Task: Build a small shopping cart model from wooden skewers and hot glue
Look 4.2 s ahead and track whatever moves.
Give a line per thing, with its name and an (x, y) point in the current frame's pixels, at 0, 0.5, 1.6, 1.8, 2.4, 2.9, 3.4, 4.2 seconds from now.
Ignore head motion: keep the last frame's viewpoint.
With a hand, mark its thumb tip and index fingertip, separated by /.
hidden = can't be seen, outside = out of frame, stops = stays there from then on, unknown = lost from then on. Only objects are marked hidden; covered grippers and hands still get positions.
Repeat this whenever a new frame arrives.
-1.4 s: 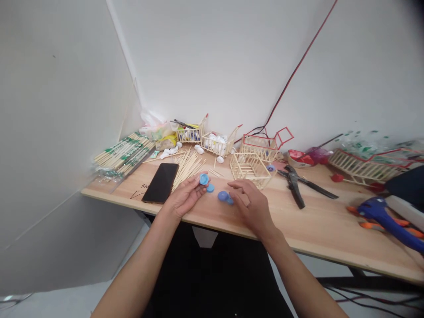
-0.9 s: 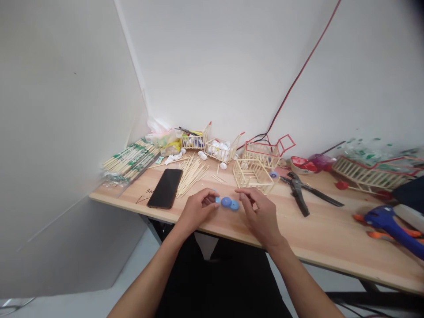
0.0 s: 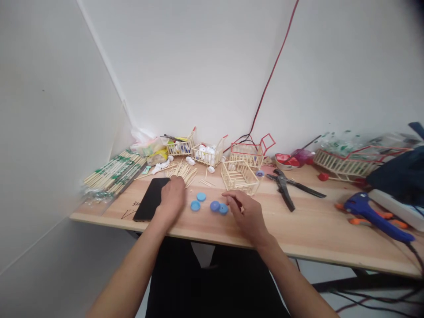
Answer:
wooden skewer: hidden hidden (239, 159) (242, 166) (243, 170) (244, 167) (240, 168) (236, 171)
left hand: (176, 187)/(180, 187) (176, 181)/(177, 184) (224, 163)/(222, 171) (221, 167)/(222, 168) (224, 173)/(226, 172) (225, 170)/(223, 171) (221, 170)/(220, 169) (226, 172)/(225, 174)
right hand: (229, 198)/(223, 196) (229, 199)/(222, 197) (259, 159)/(256, 161) (266, 164)/(263, 167) (264, 168)/(260, 168) (266, 166)/(260, 162) (264, 165)/(260, 164) (257, 169)/(252, 169)

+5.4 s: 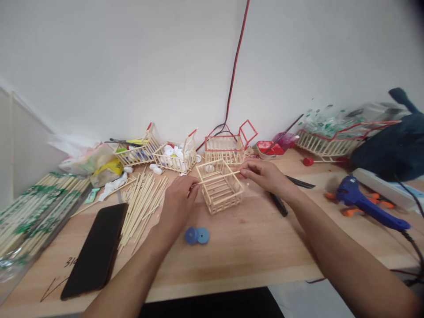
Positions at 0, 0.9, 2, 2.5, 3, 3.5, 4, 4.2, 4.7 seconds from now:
wooden skewer: (216, 178) (214, 178) (214, 173) (204, 166) (216, 166) (210, 238) (199, 247) (201, 249) (198, 254)
left hand: (198, 186)/(201, 186) (192, 188)/(196, 188) (191, 187)/(195, 186) (186, 178)/(187, 178) (189, 194)/(189, 190) (185, 244)/(191, 245) (177, 245)/(172, 235) (183, 246)/(175, 214) (189, 255)/(194, 240)
right hand: (241, 171)/(243, 177) (241, 171)/(243, 178) (252, 155)/(245, 161) (264, 148)/(255, 154) (285, 143)/(272, 147) (259, 223)/(244, 212) (245, 271)/(239, 270) (243, 283)/(241, 285) (216, 295)/(215, 299)

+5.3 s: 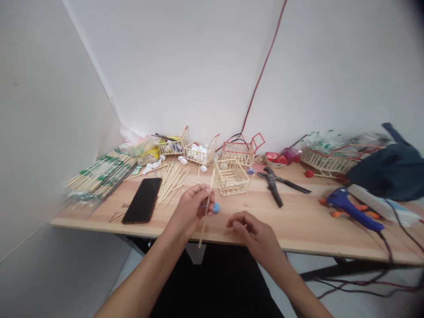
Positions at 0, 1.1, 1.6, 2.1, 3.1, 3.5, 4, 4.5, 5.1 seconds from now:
wooden skewer: (207, 207) (207, 199) (226, 199) (227, 202) (250, 191) (247, 192) stops
black cutting pliers: (272, 180) (290, 177) (255, 210) (244, 211) (275, 197) (271, 200) (281, 200) (277, 198) (276, 197)
left hand: (214, 190)/(210, 197) (209, 198)/(206, 204) (231, 199)/(227, 202) (228, 205)/(228, 210) (238, 196)/(234, 212) (236, 198)/(236, 205) (224, 190)/(231, 196) (235, 200)/(236, 203) (233, 200)/(236, 202)
right hand: (235, 221)/(232, 226) (289, 188)/(289, 189) (258, 231)/(253, 229) (247, 226)/(249, 233) (276, 203)/(273, 219) (270, 203)/(276, 229) (277, 205)/(288, 232) (275, 205)/(288, 234) (273, 202)/(288, 233)

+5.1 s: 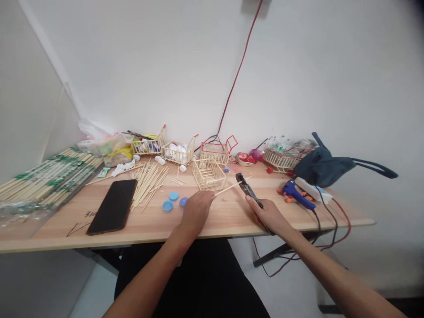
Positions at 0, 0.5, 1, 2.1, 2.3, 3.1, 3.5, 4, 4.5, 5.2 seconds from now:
wooden skewer: (225, 190) (224, 190) (215, 176) (214, 174) (213, 173) stops
black cutting pliers: (248, 191) (248, 191) (256, 178) (238, 161) (236, 159) (241, 157) (245, 157) (245, 164) (248, 181) (250, 185)
left hand: (213, 196)/(215, 198) (214, 196)/(214, 201) (200, 179)/(202, 184) (198, 174)/(201, 175) (198, 175)/(201, 175) (190, 170)/(194, 168) (189, 172)/(192, 171) (192, 172)/(194, 171) (195, 175)/(196, 171) (173, 167)/(177, 162)
right hand: (246, 195)/(257, 220) (247, 196)/(257, 218) (251, 182)/(254, 198) (232, 171)/(235, 177) (230, 170)/(231, 174) (234, 166)/(233, 168) (238, 167)/(237, 167) (242, 172)/(244, 169) (242, 187)/(253, 180) (231, 163)/(229, 169)

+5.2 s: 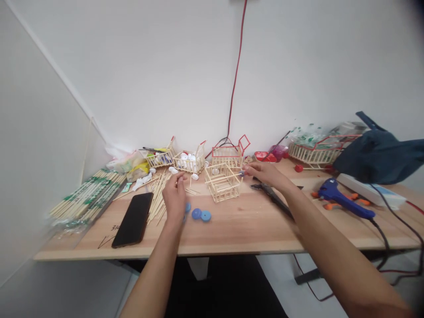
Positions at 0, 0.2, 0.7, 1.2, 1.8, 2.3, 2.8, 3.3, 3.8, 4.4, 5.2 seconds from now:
wooden skewer: (223, 179) (223, 179) (224, 180) (225, 183) (240, 174) (241, 204) (234, 207) (236, 200) (232, 201) (230, 201) (220, 203)
wooden skewer: hidden hidden hidden hidden (166, 185) (225, 203) (227, 210) (230, 208) (230, 207) (229, 208) (216, 206)
left hand: (181, 179)/(185, 173) (173, 183)/(176, 178) (173, 194)/(173, 192) (171, 195)/(172, 197) (177, 181)/(177, 181) (233, 199)/(233, 198) (238, 200)/(238, 199) (240, 202)/(244, 202) (238, 208)/(238, 214) (236, 207)/(237, 214) (213, 210)/(216, 222)
right hand: (244, 168)/(244, 173) (237, 167)/(241, 178) (239, 172)/(247, 179) (238, 173)/(242, 178) (253, 161)/(254, 165) (246, 175)/(241, 171) (243, 181)/(243, 181) (245, 176)/(246, 176) (239, 179)/(231, 174) (237, 181)/(227, 171) (235, 191)/(229, 194)

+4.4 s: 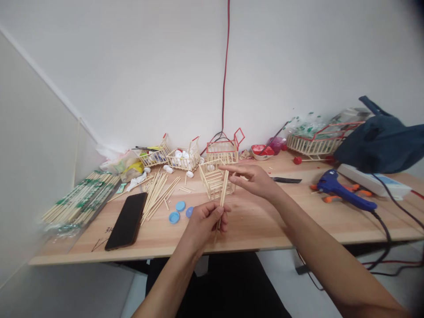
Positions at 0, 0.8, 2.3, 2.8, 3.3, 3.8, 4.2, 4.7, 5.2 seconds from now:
wooden skewer: (223, 200) (212, 202) (196, 219) (201, 224) (200, 229) (201, 241) (198, 242) (202, 239) (207, 243)
wooden skewer: (221, 207) (208, 205) (193, 212) (199, 218) (198, 220) (201, 232) (199, 232) (204, 231) (210, 233)
black cutting pliers: (274, 181) (274, 181) (274, 181) (274, 181) (274, 181) (274, 181) (276, 181) (265, 197) (248, 209)
left hand: (228, 206)/(230, 212) (205, 210)/(208, 222) (196, 207)/(201, 214) (204, 215)/(209, 222) (201, 214)/(208, 222) (207, 227)/(211, 239) (204, 227)/(209, 239) (208, 227)/(210, 246) (212, 232)/(211, 250)
right hand: (229, 179)/(219, 168) (227, 189)/(221, 192) (212, 243)/(213, 248) (208, 243)/(213, 258) (216, 234)/(217, 242) (268, 194)/(271, 184) (280, 193)/(274, 175) (261, 218)/(262, 216) (243, 234)/(243, 232)

